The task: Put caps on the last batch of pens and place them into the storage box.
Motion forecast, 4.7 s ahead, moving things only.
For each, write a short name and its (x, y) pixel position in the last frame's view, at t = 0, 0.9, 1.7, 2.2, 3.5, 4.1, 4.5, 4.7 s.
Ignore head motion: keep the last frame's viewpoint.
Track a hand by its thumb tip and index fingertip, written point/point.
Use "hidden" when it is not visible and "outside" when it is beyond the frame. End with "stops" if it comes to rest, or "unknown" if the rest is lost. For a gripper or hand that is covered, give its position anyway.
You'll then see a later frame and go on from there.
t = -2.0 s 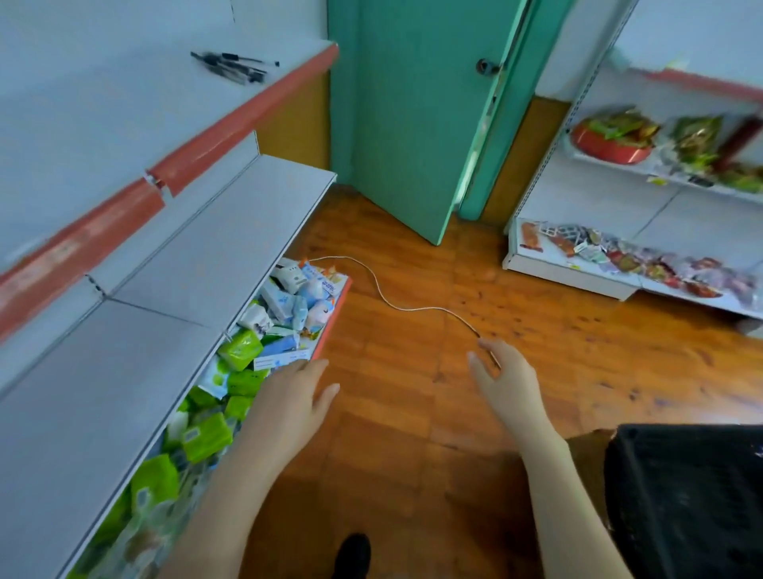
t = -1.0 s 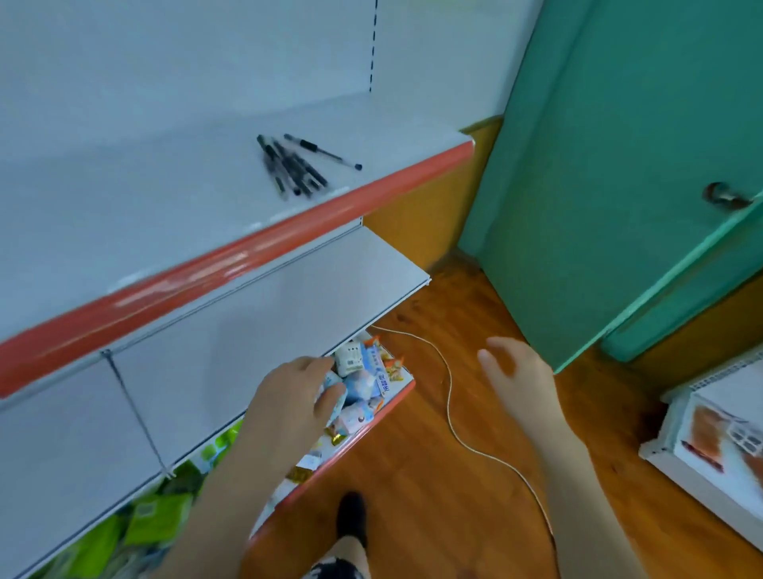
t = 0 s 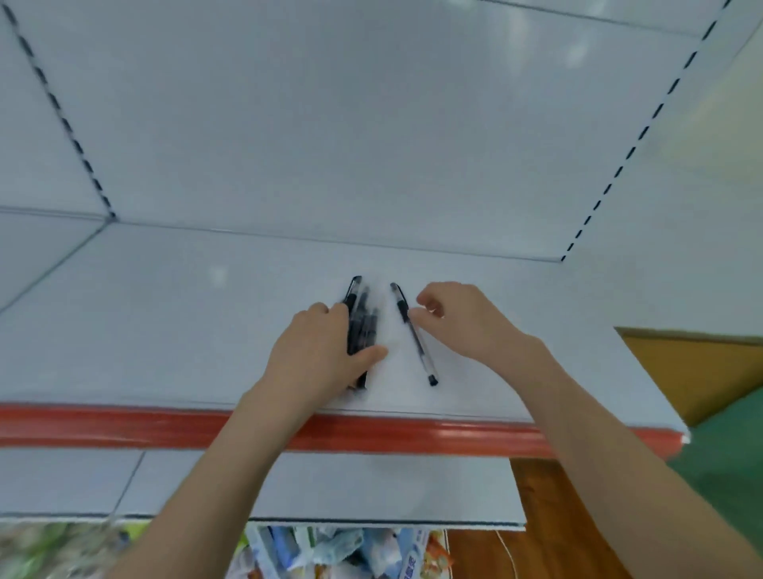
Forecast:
black-capped gel pen: (414, 333) (463, 306) (266, 336) outside outside outside outside outside
bunch of pens: (359, 328) (359, 303) (215, 412) outside hidden outside outside outside
left hand: (384, 342)/(344, 327) (349, 323)/(344, 317) (261, 381)/(262, 387) outside unknown
right hand: (411, 306)/(418, 303) (453, 294)/(445, 275) (262, 324)/(256, 309) outside outside outside outside outside

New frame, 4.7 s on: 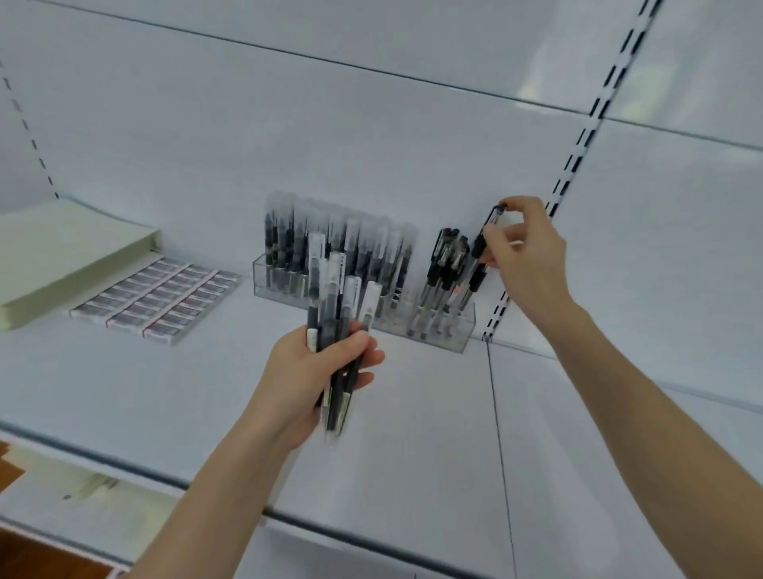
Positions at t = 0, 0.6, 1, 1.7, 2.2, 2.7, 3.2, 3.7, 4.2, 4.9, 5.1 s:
black-capped gel pen: (472, 261) (468, 283) hidden hidden hidden hidden hidden hidden hidden hidden hidden
bunch of pens: (336, 334) (314, 305) (322, 306) (300, 302) (304, 300) (299, 302) (290, 298) (343, 298) (344, 305) (359, 312) (336, 309)
clear-capped pen: (359, 344) (331, 323) (332, 336) (408, 257) hidden hidden hidden hidden hidden hidden hidden
clear-capped pen: hidden hidden hidden (312, 322) (326, 321) (425, 252) (401, 270) hidden hidden hidden hidden
black-capped gel pen: hidden hidden hidden hidden hidden hidden (315, 316) (422, 301) (487, 279) hidden hidden
clear-capped pen: hidden hidden hidden hidden hidden hidden hidden hidden hidden (385, 326) (435, 273)
clear-capped pen: hidden hidden hidden hidden hidden hidden hidden hidden hidden (366, 323) (341, 322)
clear-capped pen: hidden hidden hidden hidden hidden hidden hidden hidden hidden (354, 292) (332, 297)
left hand: (366, 335)/(366, 329) (338, 310)/(341, 304) (346, 319)/(351, 314) (321, 317)/(325, 305) (325, 312)/(331, 304) (325, 318)/(324, 310) (313, 315)/(314, 310) (369, 324)/(357, 325) (361, 316)/(359, 322) (374, 328)/(385, 319) (350, 319)/(362, 318)
right hand: (490, 223)/(495, 203) (470, 266)/(491, 240) (359, 272)/(358, 271) (428, 202)/(434, 200) (382, 238)/(384, 245) (462, 204)/(471, 198) (405, 239)/(421, 221) (455, 264)/(459, 264) (511, 248)/(514, 244) (409, 276)/(414, 263) (472, 240)/(481, 223)

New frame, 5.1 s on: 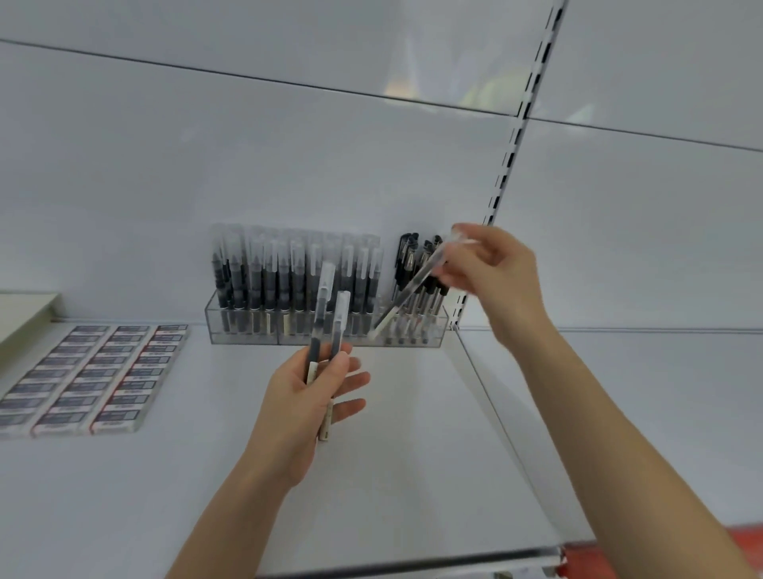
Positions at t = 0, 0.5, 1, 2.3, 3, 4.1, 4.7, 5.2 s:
bunch of pens: (325, 346) (302, 340) (305, 338) (328, 339) hidden hidden hidden hidden
clear-capped pen: (415, 284) (395, 251) (383, 269) hidden hidden hidden hidden hidden
clear-capped pen: (335, 358) (310, 356) (314, 353) (340, 351) (395, 259) hidden hidden hidden
clear-capped pen: (317, 334) (289, 332) (294, 330) (312, 330) (312, 329) (356, 329) (391, 271) (387, 284)
left hand: (345, 352)/(355, 347) (315, 349)/(326, 349) (320, 349)/(330, 346) (341, 346)/(347, 347) (308, 355)/(331, 342) (353, 361)/(366, 341) (311, 429)/(302, 389) (310, 427)/(301, 387)
right hand: (444, 246)/(450, 228) (406, 207)/(404, 189) (392, 228)/(388, 217) (373, 266)/(369, 267) (404, 205)/(404, 193) (367, 265)/(365, 258) (406, 218)/(401, 202) (397, 248)/(397, 258)

